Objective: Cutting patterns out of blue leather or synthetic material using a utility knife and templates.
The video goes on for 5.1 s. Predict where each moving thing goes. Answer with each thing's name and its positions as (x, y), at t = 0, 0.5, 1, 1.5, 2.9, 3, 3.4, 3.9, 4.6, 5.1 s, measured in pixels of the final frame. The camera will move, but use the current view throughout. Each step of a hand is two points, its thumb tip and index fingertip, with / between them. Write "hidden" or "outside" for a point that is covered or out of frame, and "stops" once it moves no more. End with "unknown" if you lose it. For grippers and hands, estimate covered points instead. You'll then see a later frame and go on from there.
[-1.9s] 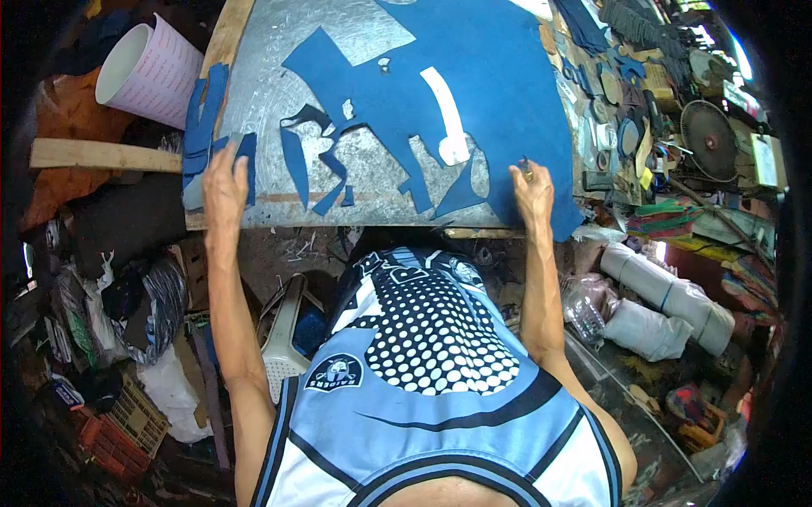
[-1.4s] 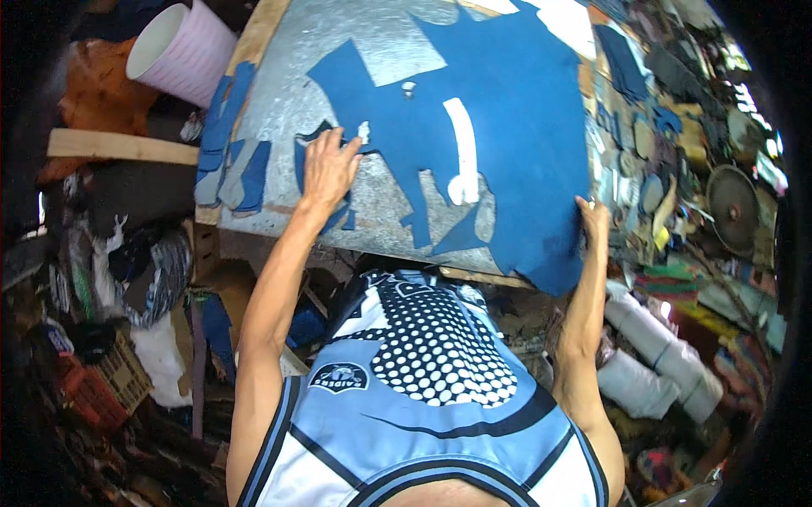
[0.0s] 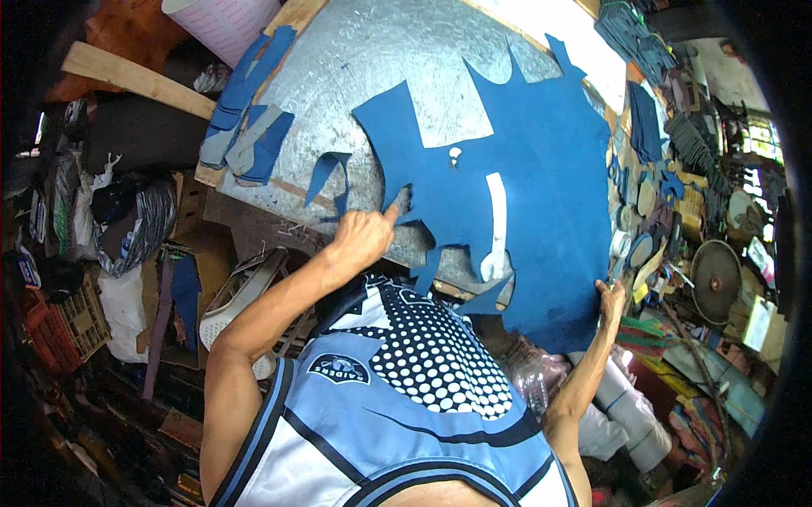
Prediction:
large blue leather sheet: (520, 175) (510, 179) (525, 155) stops
utility knife: (610, 283) (531, 281) (503, 274) (531, 249) (437, 158) (430, 155) (426, 154) (428, 167) (423, 170) (421, 168)
short grey template with rounded end: (250, 141) (250, 141) (250, 141) (250, 141) (407, 133) (401, 132) (402, 131) (402, 125) (400, 125) (395, 125)
left hand: (386, 229)/(388, 210) (463, 260)/(453, 224) (375, 157)/(361, 127) (299, 162)/(283, 145) (395, 176)/(382, 143) (396, 149)/(374, 105) (398, 150)/(381, 104) unknown
right hand: (598, 283)/(609, 278) (514, 274)/(531, 262) (484, 271)/(512, 253) (517, 246)/(534, 237) (423, 162)/(423, 155) (418, 160)/(417, 148) (418, 160)/(415, 140) (422, 174)/(417, 148) stops

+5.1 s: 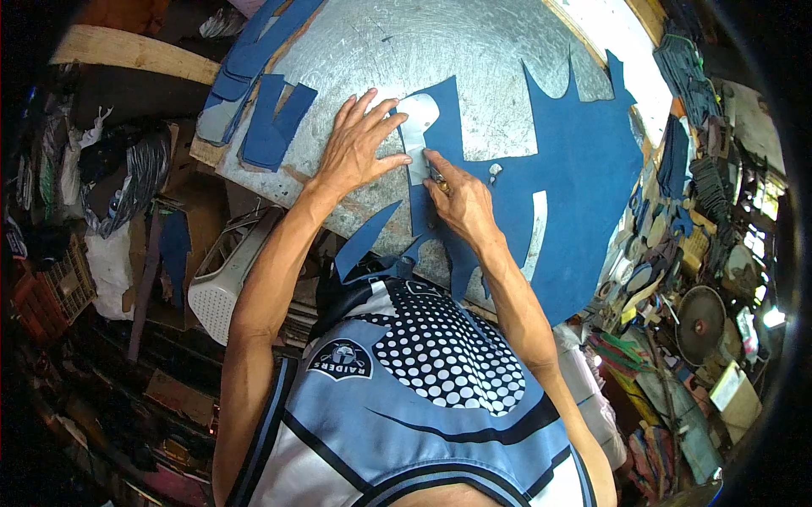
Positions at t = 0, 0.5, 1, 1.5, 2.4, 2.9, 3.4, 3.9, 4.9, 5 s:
utility knife: (438, 179) (437, 181) (451, 184) (413, 120) (409, 122) (407, 128) (418, 162) (426, 199) (428, 187) (428, 182)
short grey template with rounded end: (416, 133) (415, 131) (421, 150) hidden hidden hidden (419, 139) (422, 166) (420, 109) (419, 105)
left hand: (408, 162)/(403, 118) (405, 162)/(406, 132) (429, 146)/(414, 132) (486, 107)/(440, 110) (416, 71)/(445, 108) (410, 102)/(454, 109) (418, 115)/(426, 111) (415, 151)/(425, 114) (408, 164)/(413, 125) (408, 161)/(410, 122)
right hand: (431, 185)/(431, 153) (429, 182)/(430, 150) (455, 196)/(454, 167) (409, 130)/(414, 114) (407, 128)/(407, 111) (405, 135)/(406, 117) (415, 166)/(417, 152) (423, 200)/(426, 182) (446, 189)/(433, 175) (446, 188)/(430, 173)

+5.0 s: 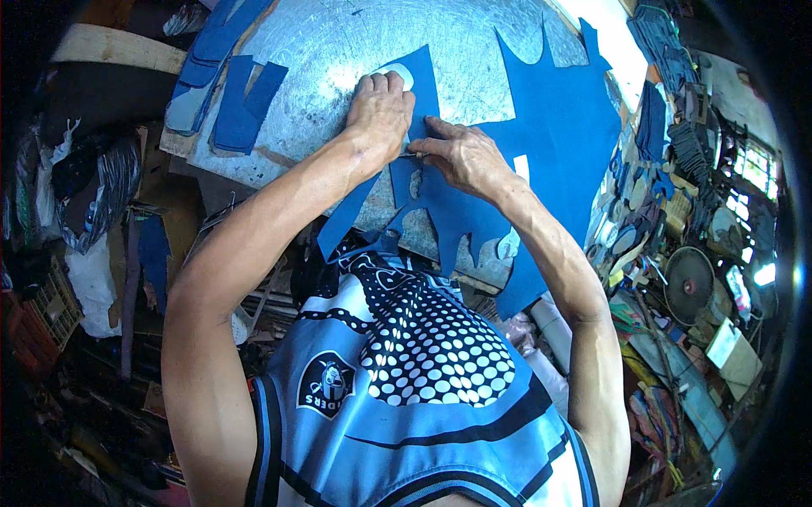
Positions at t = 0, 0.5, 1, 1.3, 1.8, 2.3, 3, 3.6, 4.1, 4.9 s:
utility knife: (415, 155) (434, 151) (452, 103) (396, 69) (394, 68) (407, 61) (417, 69) (421, 75) (410, 91) (403, 107)
short grey template with rounded end: (401, 79) (396, 82) (394, 88) (387, 89) (388, 89) (392, 84) (391, 84) (386, 82) (379, 86) (383, 96)
left hand: (392, 136)/(393, 97) (385, 139)/(385, 100) (386, 146)/(385, 106) (387, 145)/(384, 104) (386, 142)/(385, 106) (388, 147)/(386, 103) (383, 147)/(383, 102) (379, 136)/(381, 98) (373, 151)/(378, 99) (371, 149)/(383, 97)
right hand: (433, 159)/(416, 145) (449, 154)/(432, 144) (453, 113)/(441, 96) (402, 72)/(387, 63) (402, 70)/(387, 61) (415, 63)/(399, 55) (425, 71)/(410, 61) (424, 78)/(415, 67) (413, 92)/(408, 79) (404, 113)/(409, 100)

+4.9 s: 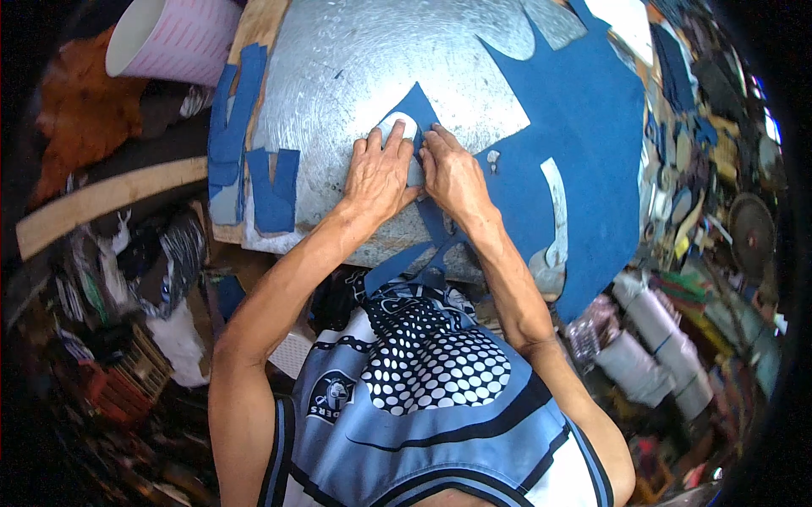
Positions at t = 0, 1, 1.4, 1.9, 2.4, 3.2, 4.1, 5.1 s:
utility knife: (425, 147) (418, 166) (437, 187) (449, 205) (506, 203) (524, 203) (535, 206) (528, 204)
short grey template with rounded end: (406, 139) (404, 139) (410, 157) (410, 157) (398, 141) (270, 123) (289, 185) (293, 177)
small blue leather piece with rounded end: hidden hidden hidden hidden (397, 145) (281, 133) (294, 187) (300, 180)
left hand: (410, 190)/(406, 141) (402, 178)/(410, 142) (415, 177)/(415, 144) (415, 172)/(404, 130) (382, 112)/(362, 91) (234, 121)/(239, 113) (289, 212)/(298, 211) (305, 213)/(285, 183)
right hand: (427, 153)/(429, 138) (420, 176)/(425, 166) (443, 198)/(443, 183) (456, 211)/(459, 195) (515, 185)/(505, 177) (537, 182)/(525, 172) (550, 186)/(541, 176) (543, 189)/(534, 177)

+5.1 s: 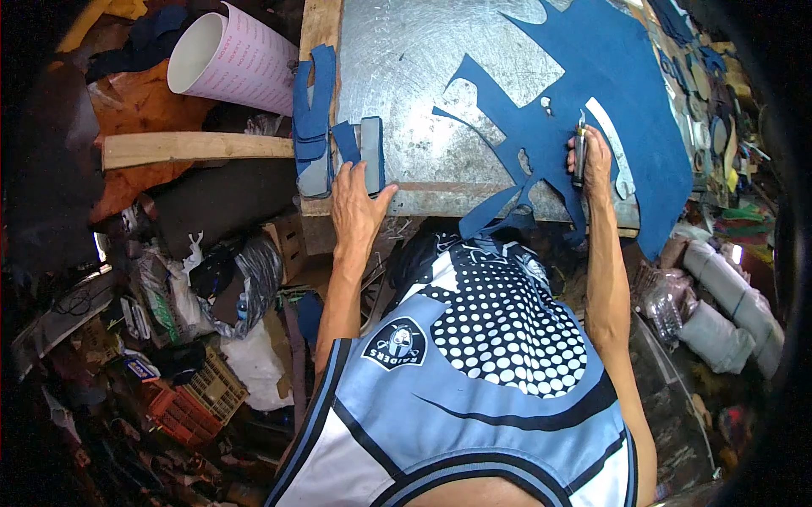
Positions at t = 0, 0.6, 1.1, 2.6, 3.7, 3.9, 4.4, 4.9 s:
utility knife: (580, 150) (570, 154) (627, 152) (611, 159) (617, 162) (619, 151) (553, 131) (553, 158)
long curved pale template: (614, 144) (614, 144) (607, 132) (581, 132) (587, 140) (584, 132) (512, 120) (519, 117)
small blue leather piece with rounded end: (378, 153) (369, 155) (397, 148) stops
left hand: (384, 188)/(362, 163) (363, 185)/(334, 165) (494, 159)/(482, 143) (490, 189)/(474, 162) (303, 83)/(288, 88) (421, 87)/(396, 73) (511, 158)/(492, 134) (499, 95)/(461, 76)
right hand: (588, 130)/(578, 125) (572, 133)/(560, 129) (611, 154)/(624, 137) (601, 166)/(615, 163) (603, 169)/(617, 166) (608, 161)/(612, 159) (548, 144)/(545, 139) (558, 165)/(551, 143)

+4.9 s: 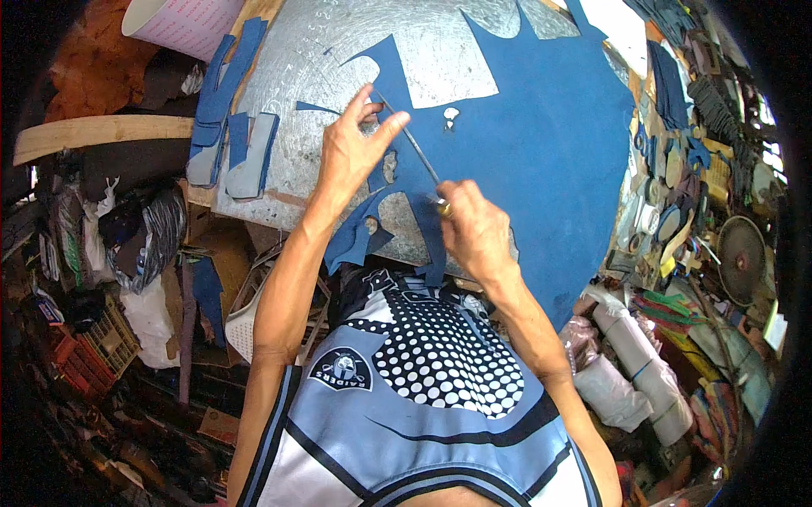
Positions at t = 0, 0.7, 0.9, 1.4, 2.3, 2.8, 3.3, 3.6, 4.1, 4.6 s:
utility knife: (441, 205) (455, 214) (467, 180) (459, 173) (468, 177) (467, 182) (465, 180) (505, 185) (493, 224) (451, 108)
long curved pale template: (416, 151) (386, 173) (409, 142) (408, 133) (418, 135) (417, 136) (416, 137) (414, 137) (436, 151) (492, 183)
left hand: (401, 122)/(372, 91) (358, 124)/(357, 105) (388, 92)/(381, 60) (394, 125)/(384, 66) (408, 134)/(399, 89) (410, 137)/(401, 92) (407, 139)/(398, 94) (405, 138)/(398, 95) (429, 140)/(425, 115) (527, 133)/(479, 108)
right hand: (446, 213)/(443, 189) (438, 221)/(440, 204) (445, 191)/(448, 180) (447, 180)/(448, 168) (458, 181)/(463, 168) (458, 185)/(463, 174) (458, 186)/(461, 172) (484, 185)/(489, 178) (491, 232)/(498, 206) (447, 110)/(452, 100)

